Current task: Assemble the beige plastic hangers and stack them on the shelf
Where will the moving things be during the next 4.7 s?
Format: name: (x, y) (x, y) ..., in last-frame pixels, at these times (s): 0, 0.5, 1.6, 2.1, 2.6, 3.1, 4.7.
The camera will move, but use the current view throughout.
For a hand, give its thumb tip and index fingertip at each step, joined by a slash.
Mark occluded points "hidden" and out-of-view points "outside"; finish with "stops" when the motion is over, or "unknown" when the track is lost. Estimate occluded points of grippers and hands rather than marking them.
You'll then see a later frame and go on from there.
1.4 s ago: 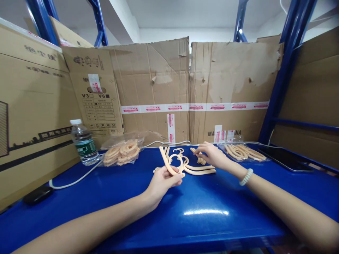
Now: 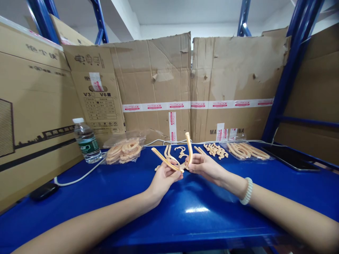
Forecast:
beige plastic hanger with hook: (169, 162) (173, 162) (179, 159) (180, 171) stops
beige curved hanger arm: (190, 149) (192, 157) (198, 161) (199, 176) (199, 175) (198, 172) (200, 171)
left hand: (185, 170)/(176, 165) (188, 174)/(179, 167) (163, 158)/(160, 156) (164, 174)/(160, 174) (167, 175)/(166, 171) (166, 173)/(162, 172) (164, 156)/(163, 158)
right hand: (187, 168)/(187, 161) (185, 173)/(185, 167) (204, 161)/(203, 159) (203, 180)/(206, 176) (206, 176)/(201, 166) (206, 172)/(201, 165) unknown

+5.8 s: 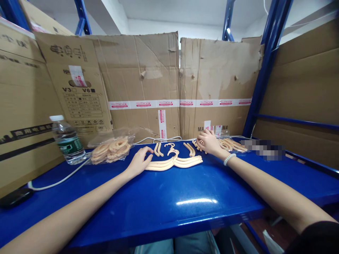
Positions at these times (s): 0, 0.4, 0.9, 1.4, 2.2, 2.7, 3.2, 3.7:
beige curved hanger arm: (156, 150) (156, 150) (156, 150) (155, 151) (153, 139) (158, 149) (150, 155) (153, 160)
beige plastic hanger hook: (169, 145) (169, 145) (169, 145) (169, 145) (171, 131) (173, 150) (179, 145) (172, 152)
left hand: (151, 155)/(153, 153) (149, 155)/(156, 154) (150, 152)/(157, 150) (159, 156)/(158, 154) (156, 136)/(159, 136) (164, 156)/(161, 150) (168, 162)/(161, 161) (171, 164)/(162, 165)
right hand: (197, 139)/(198, 143) (196, 140)/(198, 144) (189, 139)/(186, 139) (171, 149)/(169, 147) (172, 128)/(173, 131) (179, 147)/(177, 148) (173, 155)/(176, 149) (171, 162)/(172, 161)

